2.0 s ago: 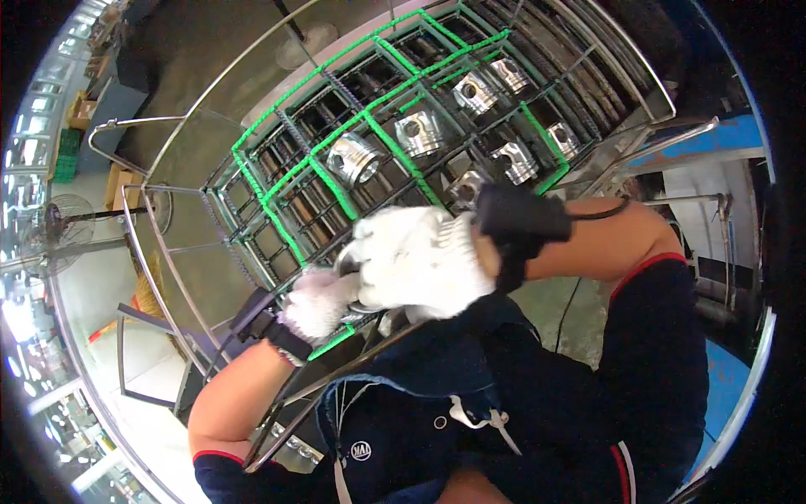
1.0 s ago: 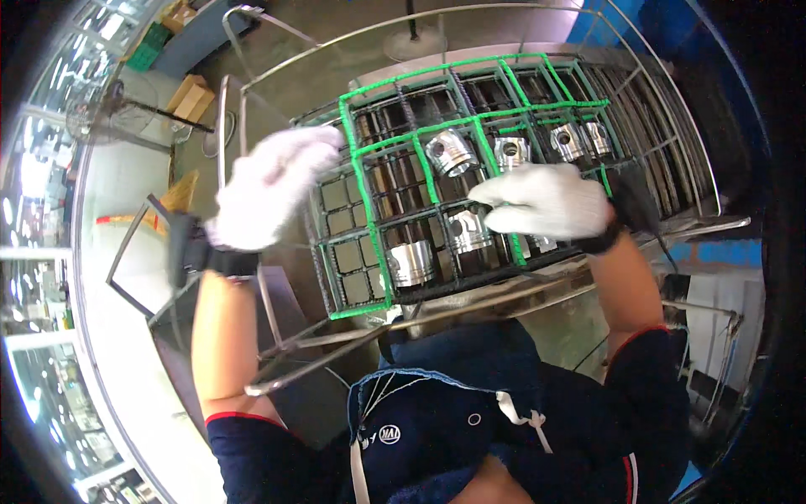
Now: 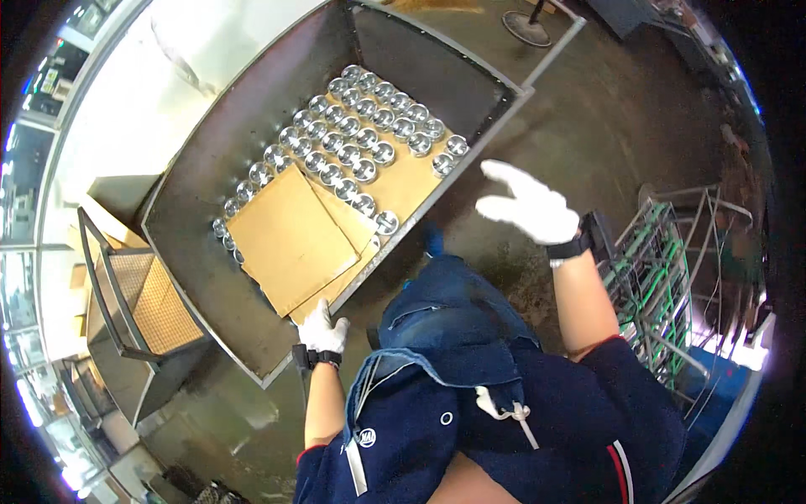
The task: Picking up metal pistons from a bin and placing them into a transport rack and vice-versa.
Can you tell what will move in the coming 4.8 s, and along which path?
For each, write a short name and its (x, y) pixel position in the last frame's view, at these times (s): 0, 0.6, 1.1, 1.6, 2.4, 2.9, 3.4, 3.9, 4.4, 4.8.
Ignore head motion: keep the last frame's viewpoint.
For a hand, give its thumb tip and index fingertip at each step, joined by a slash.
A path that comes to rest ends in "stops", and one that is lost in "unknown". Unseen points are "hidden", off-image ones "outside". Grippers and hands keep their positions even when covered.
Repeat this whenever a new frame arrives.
silver metal piston: (419, 144) (419, 144) (419, 144) (419, 156) (388, 181) (451, 306) (614, 465) (693, 388) (672, 357) (671, 346)
silver metal piston: (443, 164) (443, 164) hidden hidden (414, 166) (490, 280) (621, 475) (696, 394) (688, 381) (682, 371)
silver metal piston: (349, 154) (349, 154) (349, 154) (342, 185) (335, 241) (278, 304) (375, 255) (587, 217) (722, 255) (692, 287)
silver metal piston: (364, 169) (364, 169) (364, 169) (366, 205) (355, 251) (330, 312) (405, 302) (588, 266) (712, 283) (684, 306)
left hand: (347, 322)/(325, 304) (339, 271)/(322, 276) (367, 177)/(354, 168) (365, 196)/(358, 190) (337, 250)/(332, 248) (289, 301)/(295, 284) (388, 279)/(391, 255) (601, 267)/(592, 229) (729, 266)/(726, 238) (698, 294)/(695, 282)
right hand: (483, 208)/(489, 168) (425, 135)/(442, 145) (425, 161)/(436, 169) (422, 159)/(441, 175) (407, 190)/(408, 183) (472, 302)/(478, 287) (609, 474)/(622, 474) (693, 397)/(688, 398) (670, 360)/(670, 364) (679, 336)/(676, 343)

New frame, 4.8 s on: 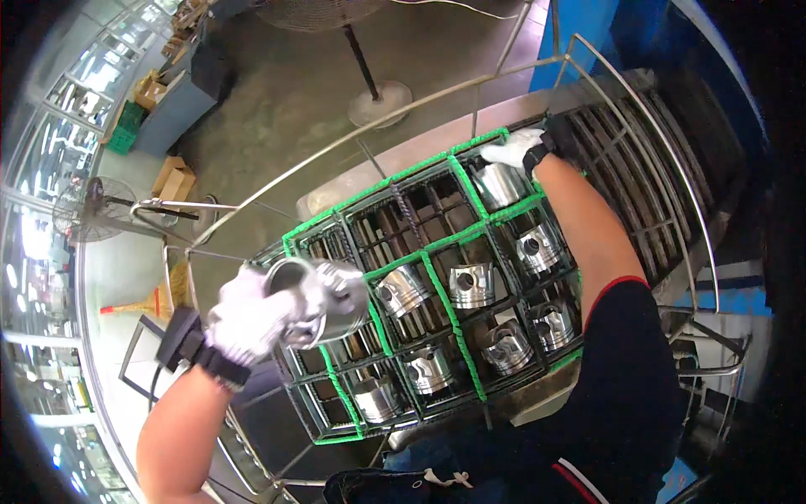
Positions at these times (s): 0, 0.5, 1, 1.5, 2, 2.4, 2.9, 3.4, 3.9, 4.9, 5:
silver metal piston: (499, 184) (482, 168) stops
silver metal piston: (548, 176) (539, 158) stops
silver metal piston: (295, 300) (379, 239) (379, 227) stops
silver metal piston: (338, 297) (422, 227) (434, 214) stops
silver metal piston: (260, 388) (260, 388) (260, 388) (260, 388) (260, 388) (260, 388) (260, 388) (273, 377) (284, 391) outside outside
silver metal piston: (260, 391) (260, 391) (260, 391) (260, 391) (260, 391) (260, 391) (274, 382) (287, 373) (300, 364) (283, 486) (304, 493)
silver metal piston: (262, 430) (262, 430) (262, 430) (262, 430) (262, 430) (262, 430) (262, 430) (279, 426) (285, 448) outside outside
silver metal piston: (272, 427) (272, 427) (272, 427) (272, 427) (272, 427) (272, 427) (272, 427) (291, 420) (296, 442) outside outside
left hand: (292, 303)/(285, 294) (393, 216)/(379, 241) (354, 247)/(344, 242) (212, 456)/(207, 445) outside outside (278, 465)/(275, 464) (291, 422)/(284, 417) (294, 447)/(296, 446) outside outside
right hand: (484, 162)/(507, 149) (419, 233)/(404, 221) (457, 271)/(438, 218) outside outside/(276, 499) (206, 441)/(212, 433) (266, 373)/(279, 358) (283, 370)/(295, 363) (291, 386)/(301, 377) (270, 503)/(277, 493) outside/(299, 498)

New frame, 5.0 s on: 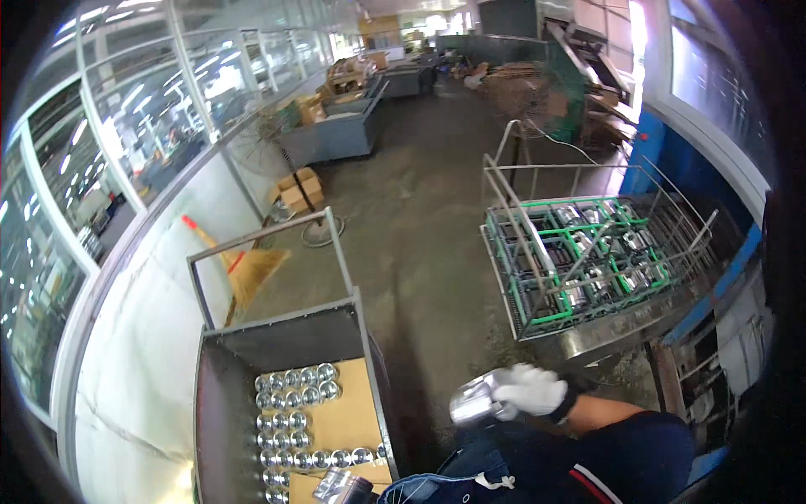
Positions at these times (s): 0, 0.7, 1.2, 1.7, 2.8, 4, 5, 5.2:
silver metal piston: (475, 403) (634, 207) (537, 243) (517, 266) hidden (539, 222) stops
silver metal piston: (501, 384) (644, 205) hidden hidden (550, 247) stops
silver metal piston: (332, 486) (390, 389) (422, 312) (476, 263) (561, 200) (501, 227) stops
silver metal piston: (356, 491) (428, 397) (472, 300) (512, 259) (545, 179) (517, 271) (515, 260) (514, 257)
left hand: (344, 481)/(350, 471) (404, 390)/(403, 384) (462, 299)/(443, 289) (510, 278)/(480, 245) (560, 182)/(546, 188) (540, 188)/(527, 180) (596, 380)/(601, 325) (454, 434)/(466, 390)
right hand: (495, 396)/(492, 392) (642, 218)/(640, 215) (536, 245)/(543, 247) (516, 276)/(522, 271) (568, 175)/(549, 168) (531, 278)/(525, 278) (588, 189)/(574, 176) (683, 195)/(664, 178)

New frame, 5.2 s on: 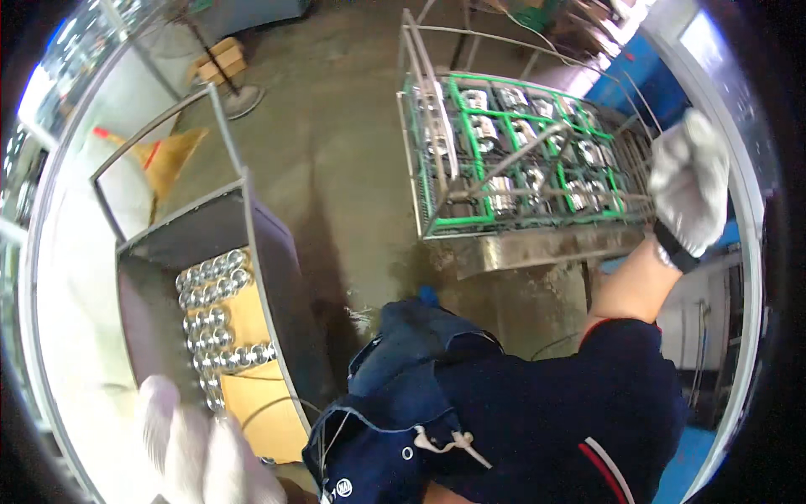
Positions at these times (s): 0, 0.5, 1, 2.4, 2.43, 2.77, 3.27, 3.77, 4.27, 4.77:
silver metal piston: (239, 277) (239, 277) (239, 277) (233, 395) (239, 398) (373, 362) (649, 141) (459, 193) (469, 207) hidden
left hand: (240, 434)/(225, 403) (338, 419)/(312, 415) (357, 422)/(344, 427) (352, 411)/(334, 413) (353, 413)/(334, 413) (330, 407)/(315, 409) (325, 390)/(309, 402) (397, 375)/(388, 383) (428, 401)/(422, 406) (450, 452)/(440, 456)
right hand: (704, 160)/(683, 118) (288, 309)/(278, 287) (277, 280)/(274, 274) (248, 394)/(243, 396) (256, 399)/(248, 401) (394, 353)/(359, 337) (644, 150)/(640, 100) (455, 193)/(443, 184) (480, 127)/(466, 112) (465, 405)/(415, 385)

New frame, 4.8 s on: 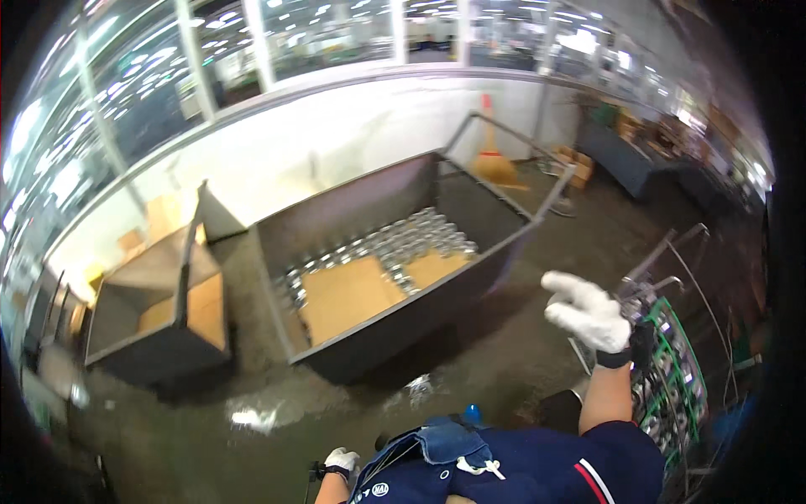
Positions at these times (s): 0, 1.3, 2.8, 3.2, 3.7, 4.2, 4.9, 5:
left hand: (353, 462)/(340, 457) outside (161, 478)/(168, 482) (93, 433)/(98, 437) (112, 454)/(119, 460) (82, 433)/(87, 440) (48, 405)/(52, 410) (46, 407)/(49, 411)
right hand: (549, 318)/(547, 284) (173, 444)/(178, 441) (78, 391)/(83, 391) (72, 380)/(77, 380) (57, 374)/(60, 375) (51, 377)/(55, 377) (44, 371)/(46, 372) (41, 373)/(42, 374)

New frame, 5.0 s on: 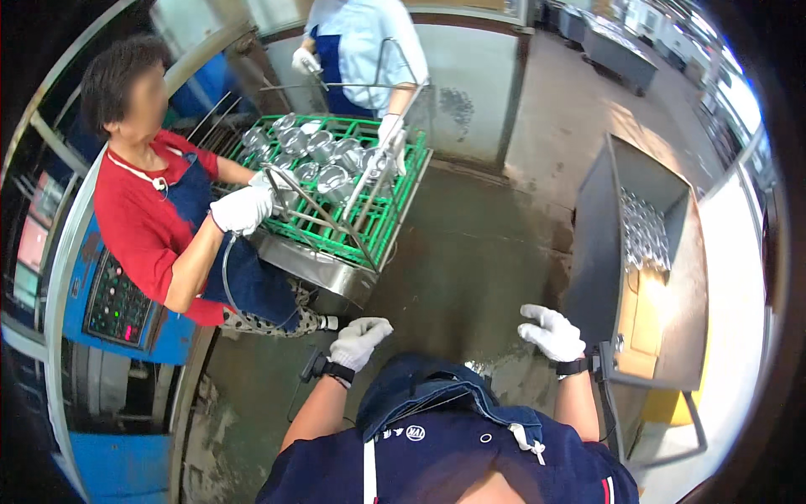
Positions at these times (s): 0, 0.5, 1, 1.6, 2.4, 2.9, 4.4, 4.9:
pair of silver metal pistons: hidden (311, 173) (311, 173) (335, 195) (512, 154) (503, 245) (631, 328) (648, 327)
pair of silver metal pistons: hidden (336, 154) (336, 154) (336, 154) (339, 164) (313, 186) (577, 172) (639, 201)
left hand: (385, 329)/(382, 326) (271, 238)/(268, 231) (288, 226)/(295, 213) (292, 220)/(301, 217) (353, 161)/(339, 149) (305, 166)/(290, 166) (586, 169)/(584, 168) (643, 205)/(642, 201)
right hand: (522, 333)/(526, 314) (447, 182)/(449, 156) (339, 178)/(321, 169) (326, 189)/(326, 182) (534, 147)/(538, 145) (525, 246)/(522, 246) (620, 336)/(624, 330) (646, 332)/(648, 333)

